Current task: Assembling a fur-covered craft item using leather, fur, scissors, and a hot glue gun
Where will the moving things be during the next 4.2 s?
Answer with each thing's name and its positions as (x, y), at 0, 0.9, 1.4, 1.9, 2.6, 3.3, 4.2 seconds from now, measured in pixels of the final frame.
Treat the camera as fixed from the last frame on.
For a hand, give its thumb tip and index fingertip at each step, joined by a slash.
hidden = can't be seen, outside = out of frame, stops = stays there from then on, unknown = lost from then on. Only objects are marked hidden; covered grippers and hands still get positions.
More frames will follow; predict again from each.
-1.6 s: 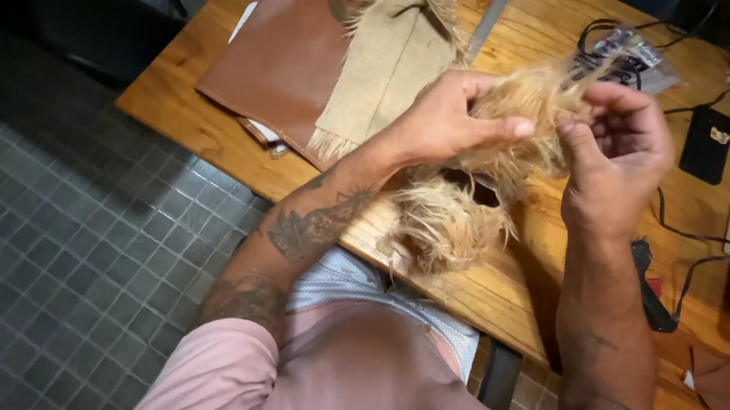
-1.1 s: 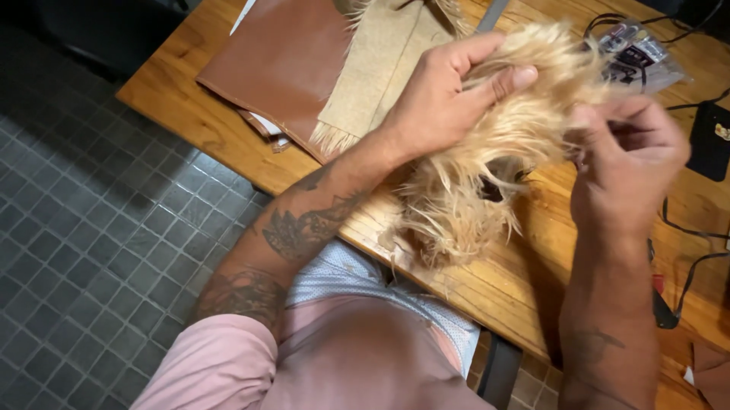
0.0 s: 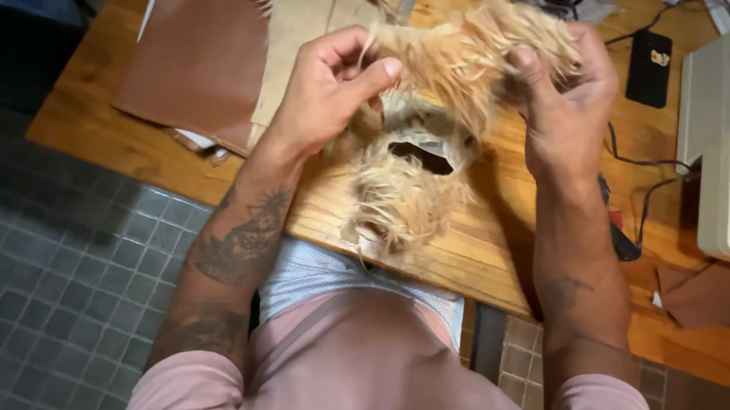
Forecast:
loose tan fur piece: (473, 57) (454, 88) (422, 97) (413, 121) (438, 131) (442, 166) (491, 174)
fur-covered newspaper mask: (411, 171) (406, 172) (408, 179) (408, 193) (440, 198) (437, 197) (451, 194)
left hand: (399, 66)/(388, 74) (412, 106)/(397, 24) (372, 88)/(376, 74) (381, 125)/(380, 127) (393, 131)/(411, 94) (406, 166)/(417, 103) (437, 203)/(452, 129)
right hand: (520, 43)/(531, 38) (490, 80)/(491, 72) (440, 79)/(451, 72) (420, 108)/(432, 89) (469, 129)/(482, 103) (493, 149)/(523, 105) (513, 186)/(524, 165)

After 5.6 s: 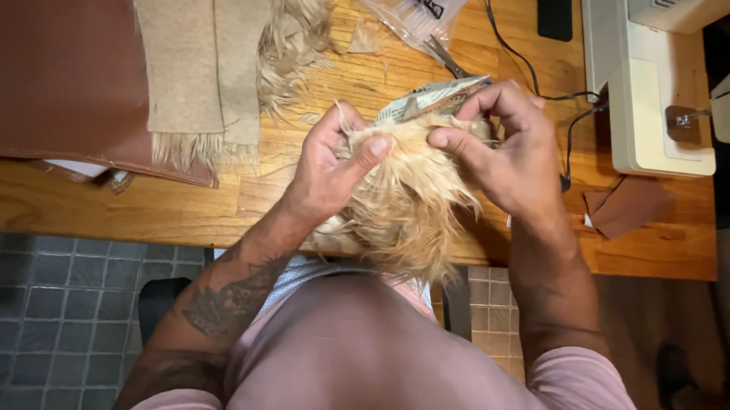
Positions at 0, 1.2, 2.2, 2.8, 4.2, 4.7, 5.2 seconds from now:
loose tan fur piece: (413, 165) (363, 99) (350, 94) (349, 92) (355, 99) (353, 100) (361, 110)
fur-covered newspaper mask: (399, 199) (360, 161) (348, 157) (347, 158) (350, 159) (348, 161) (361, 175)
left hand: (383, 140)/(361, 146) (317, 82)/(319, 61) (313, 83)/(319, 76) (306, 80)/(312, 70) (297, 82)/(303, 70) (295, 80)/(297, 61) (257, 87)/(305, 85)
right hand: (432, 134)/(463, 124) (403, 83)/(434, 118) (372, 136)/(362, 111) (361, 134)/(367, 124) (385, 132)/(375, 124) (385, 151)/(375, 134) (393, 181)/(401, 150)

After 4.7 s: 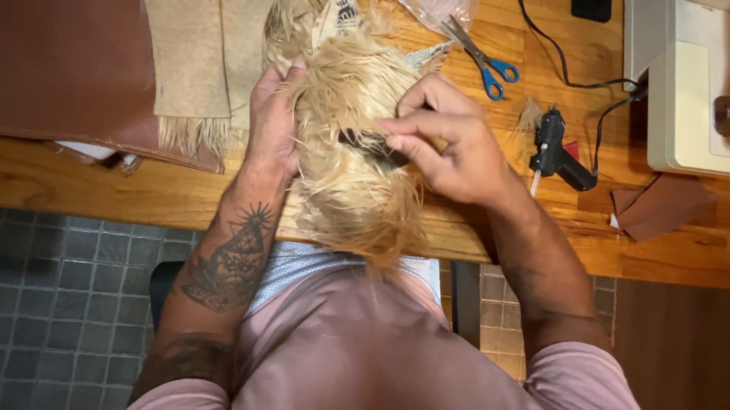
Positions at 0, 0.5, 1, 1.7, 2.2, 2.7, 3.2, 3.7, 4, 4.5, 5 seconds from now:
loose tan fur piece: (357, 87) (338, 92) (319, 119) (374, 112) (382, 104) (386, 92) (449, 77) (450, 99) stops
fur-covered newspaper mask: (356, 150) (365, 167) (370, 176) (377, 172) (376, 161) (371, 157) (320, 114) (315, 118) (321, 127) (369, 137) (374, 139)
black hot glue gun: (557, 150) (557, 150) (557, 150) (557, 150) (557, 150) (557, 150) (557, 150) (553, 144) (569, 135) (513, 154) (450, 144)
left hand: (302, 64)/(305, 44) (258, 71)/(308, 70) (324, 99)/(305, 100) (330, 106)/(338, 98) (319, 87)/(327, 80) (321, 87)/(330, 75) (270, 113)/(262, 58) (257, 113)/(247, 88) (272, 125)/(274, 102) (352, 113)/(346, 104) (368, 138)/(358, 113)
right hand: (389, 141)/(379, 123) (399, 174)/(408, 141) (423, 164)/(421, 154) (415, 180)/(409, 163) (423, 179)/(443, 169) (413, 132)/(410, 126) (466, 101)/(471, 102) (574, 192)/(576, 149) (578, 165)/(584, 138) (523, 181)/(513, 156) (450, 168)/(450, 162)

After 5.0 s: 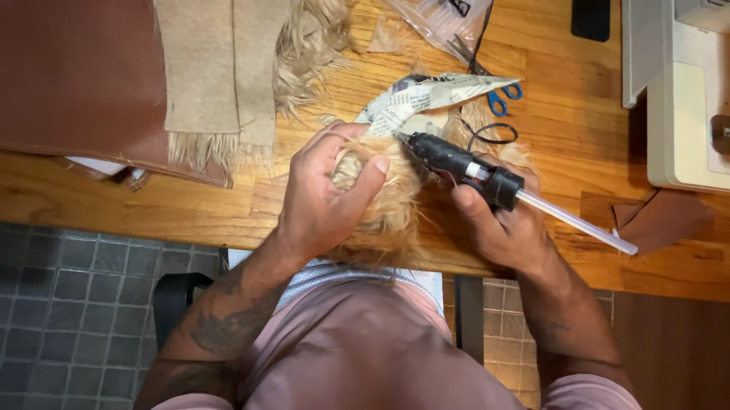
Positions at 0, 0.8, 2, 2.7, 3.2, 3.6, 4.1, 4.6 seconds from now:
fur-covered newspaper mask: (386, 159) (387, 168) (380, 166) (374, 152) (372, 150) (363, 146) (350, 144) (345, 141)
black hot glue gun: (465, 171) (463, 176) (462, 175) (455, 171) (450, 174) (445, 180) (439, 179) (444, 169)
left hand: (380, 159)/(369, 134) (388, 174)/(379, 174) (367, 153)/(366, 150) (360, 134)/(356, 141) (356, 128)/(342, 145) (338, 129)/(328, 147) (318, 112)/(320, 113) (308, 112)/(314, 98)
right hand: (459, 188)/(458, 181) (461, 192)/(461, 180) (454, 192)/(469, 187) (445, 183)/(463, 194) (443, 183)/(459, 193) (438, 189)/(452, 196) (434, 194)/(437, 187) (443, 184)/(436, 175)

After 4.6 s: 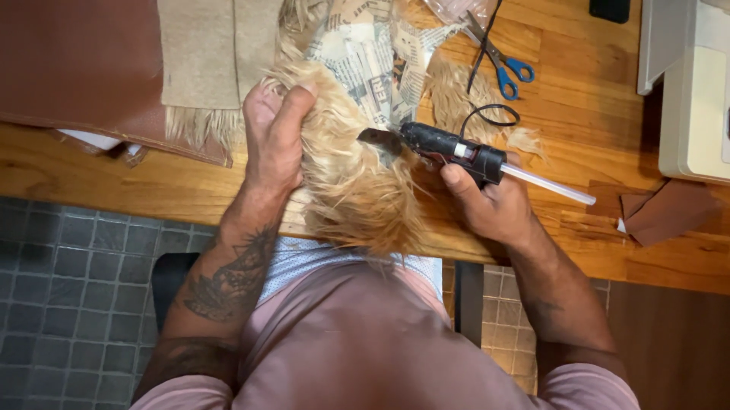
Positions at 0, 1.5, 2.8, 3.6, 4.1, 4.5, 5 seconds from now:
fur-covered newspaper mask: (351, 120) (352, 125) (356, 128) (366, 137) (378, 149) (370, 137) (333, 121)
black hot glue gun: (455, 150) (463, 152) (441, 153) (451, 133) (457, 129) (476, 141) (574, 116)
left hand: (312, 87)/(320, 73) (300, 83)/(298, 97) (324, 97)/(310, 112) (331, 121)/(317, 135) (365, 135)/(358, 135) (344, 121)/(340, 120) (278, 103)/(281, 113)
right hand: (450, 168)/(443, 160) (458, 168)/(468, 183) (436, 168)/(441, 176) (442, 150)/(463, 163) (449, 145)/(451, 127) (455, 155)/(483, 149) (567, 152)/(605, 103)

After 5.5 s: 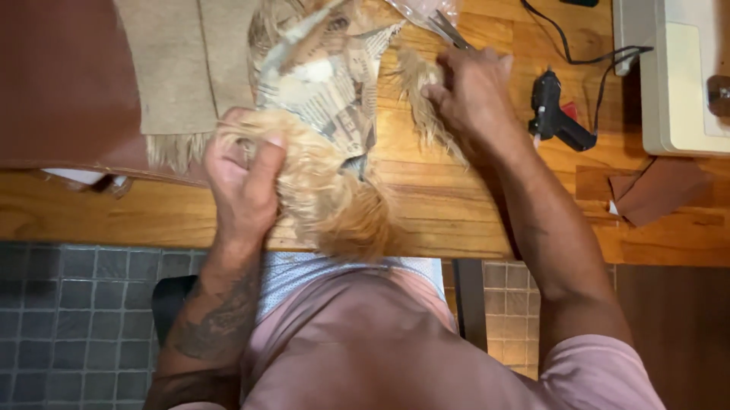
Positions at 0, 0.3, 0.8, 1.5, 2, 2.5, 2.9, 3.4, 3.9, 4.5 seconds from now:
loose tan fur piece: (428, 97) (429, 100) (292, 238) (219, 287) hidden (475, 155) (558, 198) (492, 153) (380, 209) (291, 164)
fur-covered newspaper mask: (319, 137) (322, 145) (338, 165) (329, 183) (345, 165) (336, 148) (335, 135) (334, 130) (325, 142) (320, 154)
left hand: (276, 137)/(273, 128) (294, 147)/(286, 128) (317, 141)/(325, 155) (325, 161)/(314, 111) (338, 142)/(314, 95) (325, 113)/(296, 67) (318, 93)/(286, 49) (319, 89)/(292, 49) (322, 93)/(290, 58) (329, 114)/(301, 67)
right hand: (420, 95)/(437, 78) (454, 92)/(462, 77) (397, 160)/(439, 168) (426, 138)/(416, 111) (488, 146)/(438, 74) (509, 23)/outside (565, 59)/(530, 81) (484, 71)/(474, 72) (456, 120)/(455, 93) (391, 86)/(393, 85)

